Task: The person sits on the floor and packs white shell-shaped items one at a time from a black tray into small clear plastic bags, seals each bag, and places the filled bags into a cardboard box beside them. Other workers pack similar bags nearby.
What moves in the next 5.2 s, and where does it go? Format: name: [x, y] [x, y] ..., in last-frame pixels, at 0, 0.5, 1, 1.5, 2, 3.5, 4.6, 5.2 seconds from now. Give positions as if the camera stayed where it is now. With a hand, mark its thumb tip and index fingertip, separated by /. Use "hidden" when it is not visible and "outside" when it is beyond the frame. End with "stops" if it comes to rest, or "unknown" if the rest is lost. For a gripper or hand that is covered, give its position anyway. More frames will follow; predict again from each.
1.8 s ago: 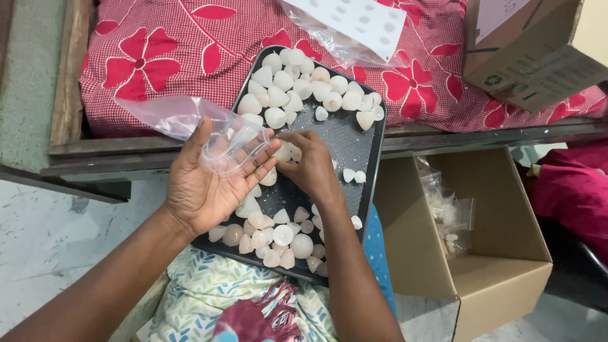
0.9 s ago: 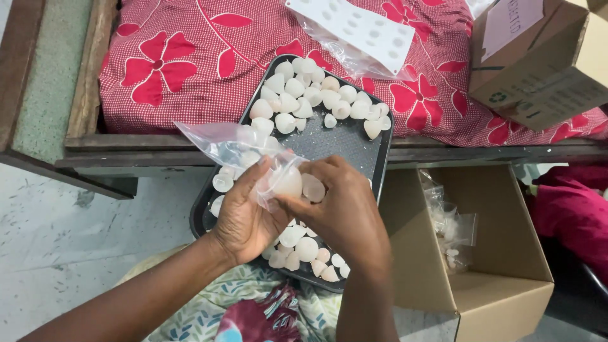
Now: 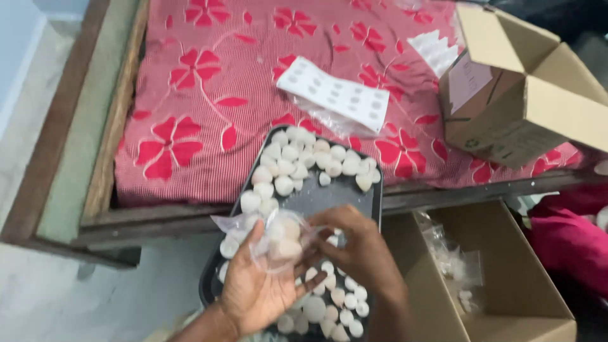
clear plastic zip bag: [266, 237] [301, 216] [301, 225] [297, 233] [291, 230] [281, 253] stops
handful of white shell pieces: [283, 239] [311, 226] [294, 240] [290, 247] [284, 247] [283, 264] stops
left hand: [256, 222]/[309, 225] [268, 222]/[279, 234] [270, 227]/[271, 216] [261, 223]/[263, 217] [259, 222]/[258, 218] [276, 244]/[276, 235] stops
right hand: [314, 248]/[309, 224] [339, 215]/[342, 209] [340, 214]/[338, 210] [339, 212]/[338, 210] [331, 213]/[332, 211] [295, 239]/[303, 234] [291, 236]/[297, 232] [299, 226]/[303, 222]

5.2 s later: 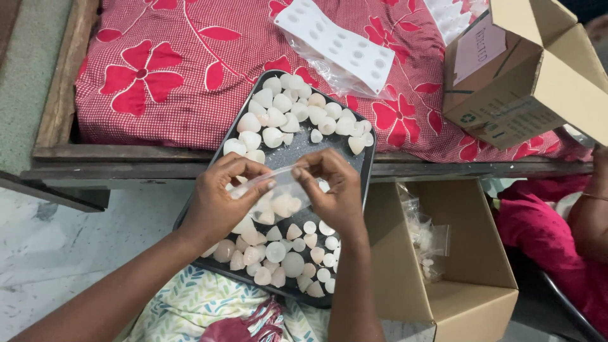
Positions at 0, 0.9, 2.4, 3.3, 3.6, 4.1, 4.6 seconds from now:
clear plastic zip bag: [271, 195] [275, 197] [271, 195] [276, 181] [273, 193] [288, 188] [305, 166]
handful of white shell pieces: [274, 207] [275, 207] [269, 209] [272, 199] [269, 200] [286, 200] [289, 200]
left hand: [272, 186]/[269, 177] [266, 184]/[265, 177] [256, 178]/[254, 169] [244, 164]/[246, 163] [250, 172]/[250, 170] [264, 194]/[263, 165] [257, 193]/[259, 180]
right hand: [295, 171]/[299, 168] [284, 182]/[292, 176] [283, 180]/[288, 173] [310, 158]/[313, 157] [288, 180]/[293, 173] [297, 177]/[303, 171] [347, 138]/[340, 141]

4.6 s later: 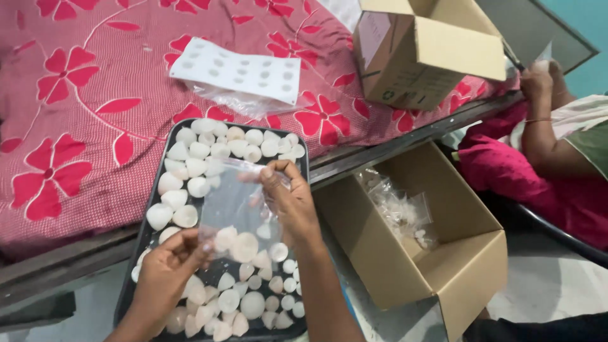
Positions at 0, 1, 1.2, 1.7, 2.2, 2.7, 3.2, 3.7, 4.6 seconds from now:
clear plastic zip bag: [237, 211] [407, 196] [401, 212] hidden hidden hidden hidden hidden hidden
clear plastic zip bag: hidden hidden hidden hidden [252, 92] [225, 136] [232, 191] [220, 193] [211, 185]
black tray of white shells: [220, 237] [220, 237] [220, 237] [220, 220] [248, 225] [239, 233] stops
handful of white shell pieces: [239, 246] [403, 202] hidden hidden hidden hidden hidden hidden hidden
left hand: [209, 248]/[212, 233] [390, 198]/[388, 189] [330, 190]/[332, 174] [135, 255]/[141, 232] [178, 300]/[167, 254] [170, 231]/[155, 201] [193, 215]/[202, 201] [177, 210]/[181, 201] [180, 206]/[184, 196]
right hand: [269, 170]/[266, 174] [492, 154]/[484, 154] [401, 149]/[411, 146] [257, 114]/[253, 112] [270, 101]/[269, 89] [268, 108]/[257, 93] [260, 148]/[262, 148] [247, 159]/[246, 154] [249, 147]/[247, 142]

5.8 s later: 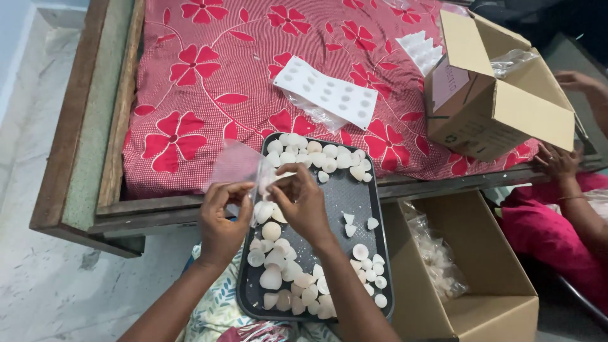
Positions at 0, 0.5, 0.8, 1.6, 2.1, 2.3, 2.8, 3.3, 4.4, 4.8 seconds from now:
clear plastic zip bag: [242, 176] [234, 167] [255, 153] [233, 167] [231, 177] [225, 178] [205, 182] [206, 181] [214, 189] [236, 196]
large white shell piece: hidden hidden hidden hidden hidden hidden [282, 191] [278, 189] [233, 193] [233, 197]
left hand: [249, 199]/[251, 184] [257, 203]/[261, 193] [259, 201]/[231, 183] [253, 214]/[267, 178] [251, 206]/[265, 182] [247, 208]/[267, 192] [221, 186]/[245, 180] [216, 182]/[246, 179] [211, 180]/[245, 182] [218, 184]/[248, 183]
right hand: [271, 188]/[279, 173] [268, 197]/[263, 175] [319, 169]/[289, 152] [279, 192]/[256, 180] [284, 205]/[265, 188] [287, 206]/[262, 193] [298, 179]/[301, 169] [276, 203]/[289, 175] [239, 212]/[251, 190] [260, 191]/[267, 178]

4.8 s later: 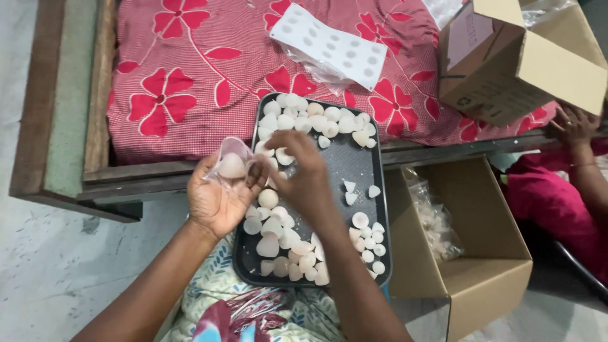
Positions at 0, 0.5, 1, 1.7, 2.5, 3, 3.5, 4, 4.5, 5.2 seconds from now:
clear plastic zip bag: [234, 165] [248, 172] [246, 167] [274, 150] [299, 159] [320, 182] [316, 196] [315, 197] [312, 196] [316, 191]
large white shell piece: [231, 166] [248, 167] [241, 171] [281, 164] [290, 187] [311, 201] [309, 210] [307, 205] [312, 202] [310, 196]
few small white shell pieces: [351, 192] [332, 183] [250, 162] [290, 171] [303, 192] [327, 207] [326, 217] [322, 213] [325, 206] [322, 202]
left hand: [214, 152]/[247, 151] [233, 158]/[263, 155] [230, 157]/[260, 152] [228, 157]/[263, 181] [257, 131]/[260, 132] [290, 161]/[289, 154] [296, 183]/[295, 174] [308, 186]/[313, 169] [311, 190]/[309, 180] [314, 179]/[308, 172]
right hand: [260, 161]/[267, 146] [330, 194]/[331, 182] [255, 175]/[252, 147] [308, 134]/[313, 132] [352, 130]/[346, 131] [360, 158]/[357, 157] [348, 180]/[351, 171] [339, 184]/[343, 179] [326, 190]/[331, 181] [336, 185]/[344, 181]

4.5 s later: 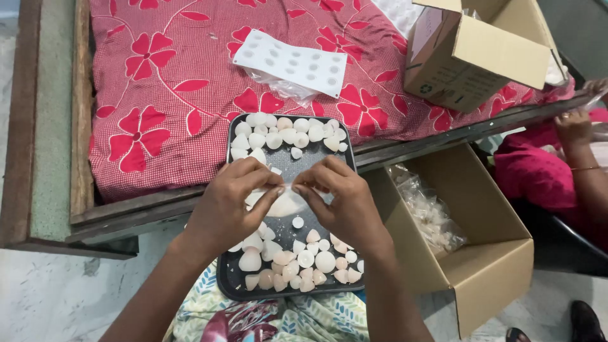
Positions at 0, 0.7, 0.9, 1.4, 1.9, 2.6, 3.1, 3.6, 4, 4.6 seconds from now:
clear plastic zip bag: [283, 199] [288, 194] [319, 194] [443, 219] [444, 239] hidden hidden hidden hidden hidden
clear plastic zip bag: hidden hidden hidden hidden hidden hidden [281, 94] [251, 122] [249, 140] [220, 127]
large white shell piece: [282, 204] [281, 200] [302, 205] [436, 221] hidden hidden hidden hidden hidden hidden
left hand: [282, 194]/[278, 184] [283, 182]/[276, 177] [311, 171]/[309, 163] [452, 204]/[452, 199] [434, 240]/[445, 232] [270, 217]/[280, 204] [266, 222]/[273, 213] [227, 176]/[230, 157] [229, 175]/[227, 165] [220, 171]/[217, 168]
right hand: [296, 192]/[299, 182] [308, 186]/[315, 181] [315, 184]/[324, 160] [457, 213]/[456, 202] [463, 233]/[471, 224] [309, 160]/[309, 152] [294, 118]/[291, 100] [306, 130]/[295, 123] [274, 151]/[281, 137] [255, 150]/[266, 143]

